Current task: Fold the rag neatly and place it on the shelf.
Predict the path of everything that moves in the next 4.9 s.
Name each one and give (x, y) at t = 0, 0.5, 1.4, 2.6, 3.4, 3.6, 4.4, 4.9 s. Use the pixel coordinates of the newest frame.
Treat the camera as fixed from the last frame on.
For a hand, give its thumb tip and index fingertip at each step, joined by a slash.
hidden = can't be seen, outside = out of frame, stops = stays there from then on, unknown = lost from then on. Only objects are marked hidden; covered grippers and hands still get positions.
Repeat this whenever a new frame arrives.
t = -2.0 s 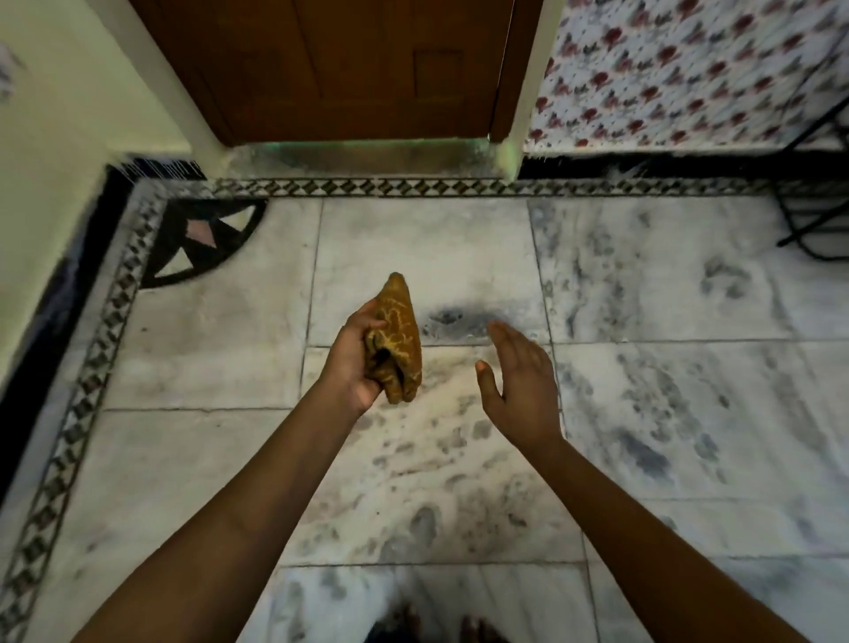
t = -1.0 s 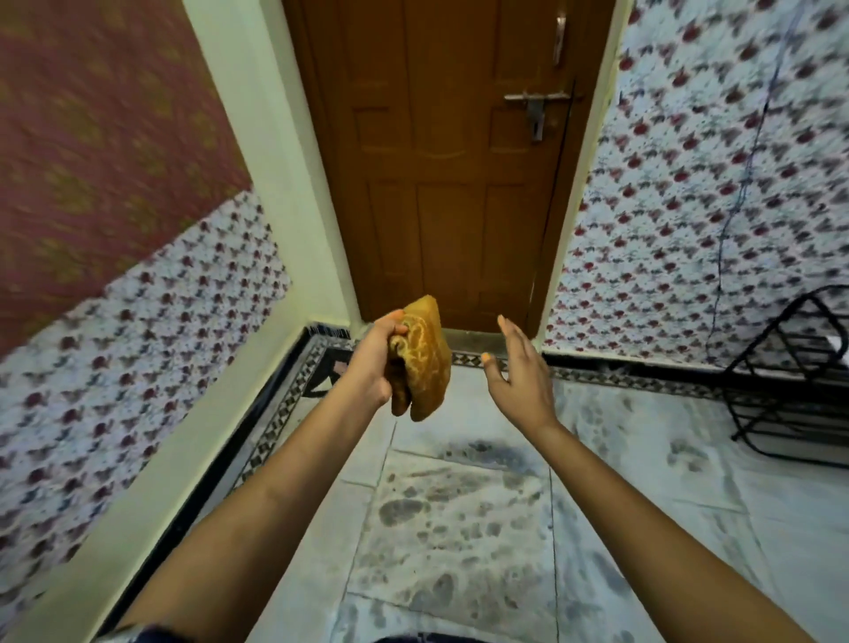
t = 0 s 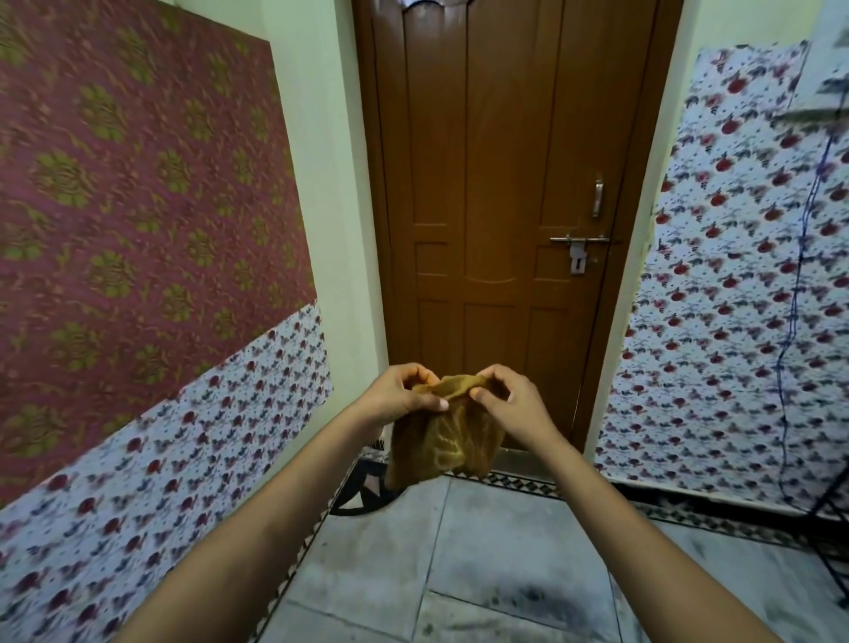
mustard-brown patterned rag: (446, 432) (418, 463) (422, 433) (524, 483) (506, 445) (498, 456) (486, 448) (476, 427)
left hand: (450, 401)/(443, 388) (442, 384)/(441, 373) (399, 371)/(392, 353) (501, 371)/(495, 353) (490, 348)/(490, 352) (491, 360)/(491, 363) (482, 348)/(484, 335) (473, 331)/(476, 332)
right hand: (471, 386)/(470, 385) (459, 399)/(448, 395) (463, 419)/(474, 411) (508, 367)/(500, 358) (500, 352)/(490, 349) (501, 355)/(493, 351) (492, 357)/(483, 352) (487, 376)/(489, 369)

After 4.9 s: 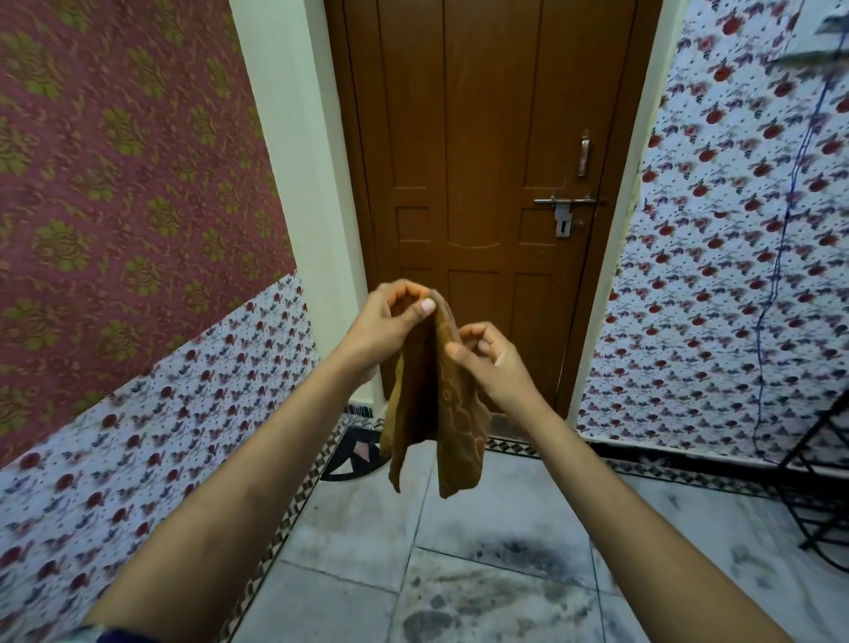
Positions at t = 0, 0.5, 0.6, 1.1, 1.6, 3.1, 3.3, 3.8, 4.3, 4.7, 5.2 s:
mustard-brown patterned rag: (435, 398) (417, 358) (437, 361) (454, 386) (472, 424) (462, 409) (457, 409) (438, 324) (435, 399) (451, 411) (446, 386)
left hand: (432, 299)/(435, 300) (362, 260)/(369, 258) (362, 268)/(368, 261) (415, 290)/(415, 286) (469, 315)/(464, 305) (468, 326)/(463, 322) (473, 304)/(468, 301) (391, 214)/(401, 208) (407, 350)/(414, 347) (452, 374)/(460, 365) (422, 361)/(436, 346)
right hand: (447, 345)/(450, 338) (520, 346)/(514, 346) (540, 325)/(533, 325) (513, 309)/(506, 322) (476, 318)/(474, 312) (471, 318)/(471, 311) (474, 315)/(478, 305) (493, 375)/(484, 368) (478, 373)/(476, 368) (464, 368)/(462, 370) (468, 358)/(490, 362)

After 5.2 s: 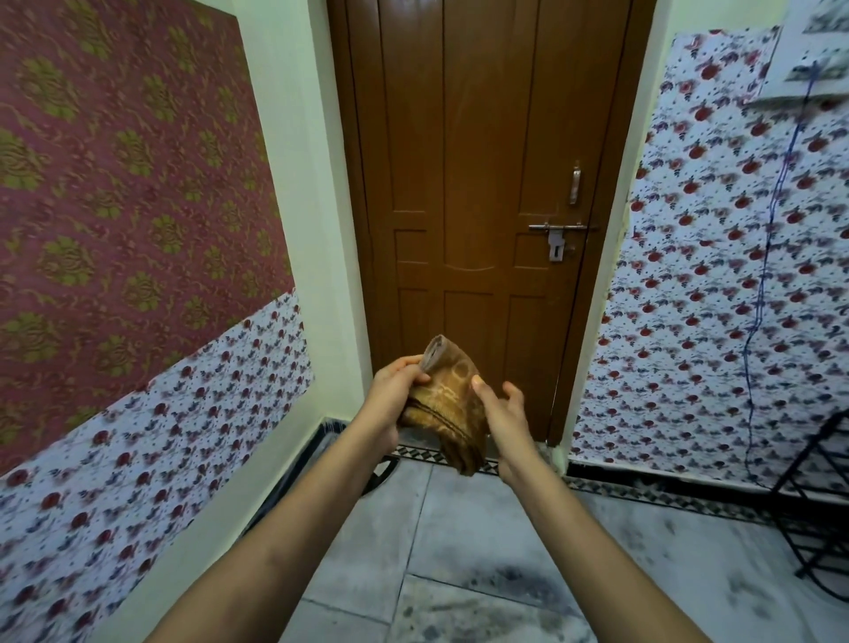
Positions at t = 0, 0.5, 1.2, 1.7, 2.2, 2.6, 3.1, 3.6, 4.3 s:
mustard-brown patterned rag: (447, 403) (446, 435) (480, 499) (722, 538) outside outside outside outside outside
left hand: (424, 377)/(438, 363) (428, 410)/(417, 410) (454, 469)/(451, 462) (686, 502)/(675, 496) outside outside outside outside outside
right hand: (469, 375)/(489, 380) (465, 416)/(467, 414) (502, 481)/(499, 484) (747, 516)/(731, 516) outside outside outside outside outside

